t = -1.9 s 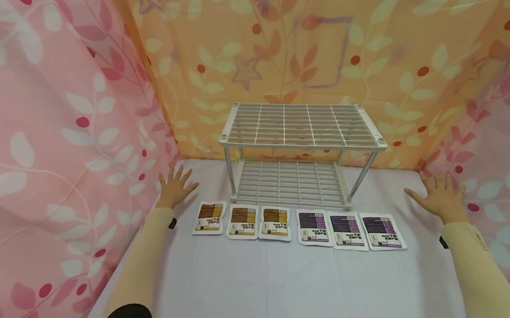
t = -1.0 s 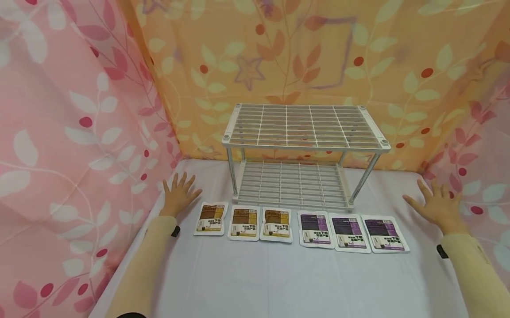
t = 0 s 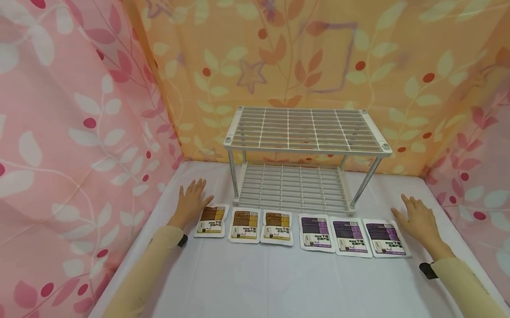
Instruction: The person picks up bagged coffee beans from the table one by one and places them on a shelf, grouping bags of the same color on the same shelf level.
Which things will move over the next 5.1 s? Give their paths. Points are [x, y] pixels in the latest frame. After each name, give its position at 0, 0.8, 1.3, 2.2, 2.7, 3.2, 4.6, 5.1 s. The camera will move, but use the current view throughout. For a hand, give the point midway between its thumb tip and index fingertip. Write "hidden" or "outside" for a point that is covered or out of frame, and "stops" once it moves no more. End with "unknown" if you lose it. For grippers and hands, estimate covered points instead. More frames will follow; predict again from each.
yellow-brown coffee bag: [277, 227] [277, 227] [277, 227] [277, 227] [277, 227] [277, 227] [282, 223] [288, 217]
left hand: [207, 190] [227, 200] [235, 207] [253, 219] [261, 224] [263, 225] [271, 229] [278, 224]
right hand: [399, 202] [368, 213] [347, 215] [316, 218] [300, 222] [294, 225] [294, 231] [299, 225]

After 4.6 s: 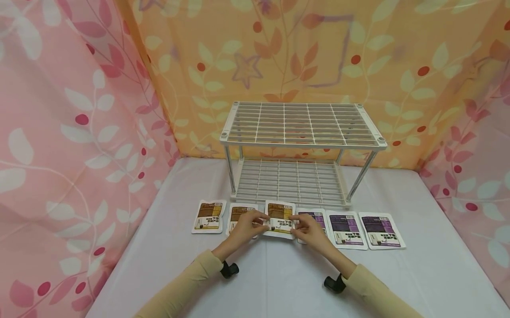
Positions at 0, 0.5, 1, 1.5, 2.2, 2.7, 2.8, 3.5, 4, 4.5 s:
yellow-brown coffee bag: [280, 218] [286, 212] [295, 203] [303, 194] [315, 181] [328, 171] [331, 169] [345, 153] [350, 144] [351, 136]
left hand: [269, 225] [275, 219] [284, 211] [292, 204] [302, 192] [314, 183] [317, 182] [332, 168] [338, 160] [343, 150]
right hand: [291, 226] [296, 220] [307, 211] [315, 203] [329, 192] [344, 184] [347, 182] [360, 170] [365, 159] [368, 149]

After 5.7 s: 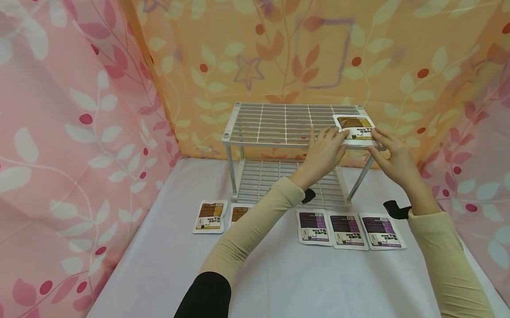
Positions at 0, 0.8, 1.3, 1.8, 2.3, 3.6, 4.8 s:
left hand: [349, 137] [345, 143] [339, 153] [333, 164] [310, 175] [271, 201] [243, 217]
right hand: [371, 139] [364, 142] [352, 151] [341, 160] [321, 173] [281, 200] [261, 221]

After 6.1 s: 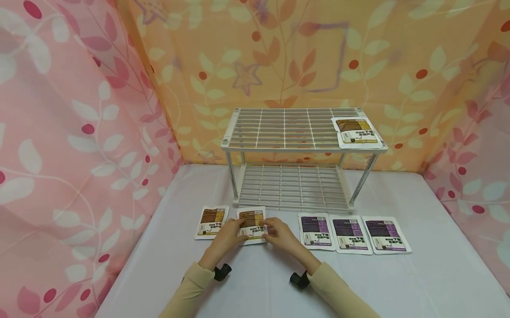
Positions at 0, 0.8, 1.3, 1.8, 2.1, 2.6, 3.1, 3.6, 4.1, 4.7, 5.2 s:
yellow-brown coffee bag: [252, 224] [263, 216] [273, 211] [279, 203] [283, 197] [290, 186] [294, 174] [299, 159] [300, 147] [300, 139] [300, 135]
left hand: [245, 229] [255, 222] [264, 217] [270, 209] [273, 204] [279, 193] [282, 185] [288, 178] [291, 168] [291, 156] [292, 149]
right hand: [261, 230] [275, 224] [285, 219] [291, 212] [295, 207] [303, 197] [307, 191] [313, 181] [315, 165] [315, 153] [311, 145]

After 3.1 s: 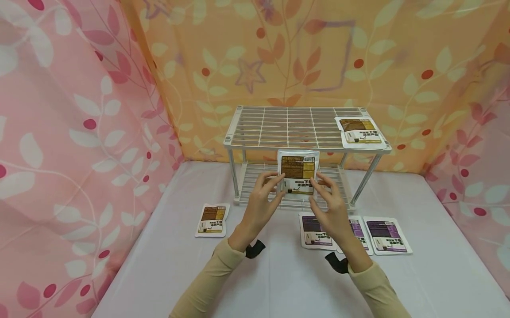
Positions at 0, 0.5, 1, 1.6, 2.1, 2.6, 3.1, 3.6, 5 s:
yellow-brown coffee bag: [297, 173] [303, 158] [304, 146] [303, 137] [304, 133] stops
left hand: [284, 184] [291, 177] [294, 167] [295, 155] [295, 148] [297, 144] [299, 145] [294, 148] [258, 181]
right hand: [310, 190] [316, 180] [318, 164] [318, 152] [315, 145] [315, 141] [312, 143] [302, 150] [270, 183]

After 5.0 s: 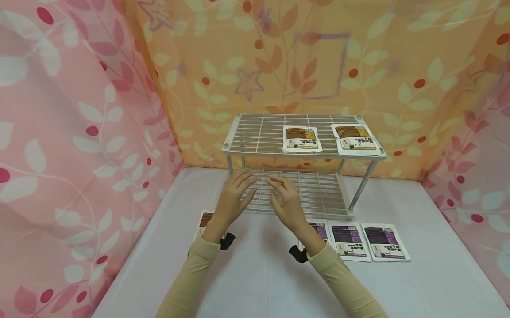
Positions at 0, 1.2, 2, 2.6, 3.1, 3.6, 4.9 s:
yellow-brown coffee bag: [208, 224] [208, 224] [212, 225] [216, 227] [221, 224] [227, 217] [243, 194]
left hand: [256, 186] [220, 215] [202, 225] [206, 229] [210, 229] [216, 225] [232, 206]
right hand: [268, 188] [231, 220] [222, 227] [225, 231] [229, 230] [236, 223] [254, 203]

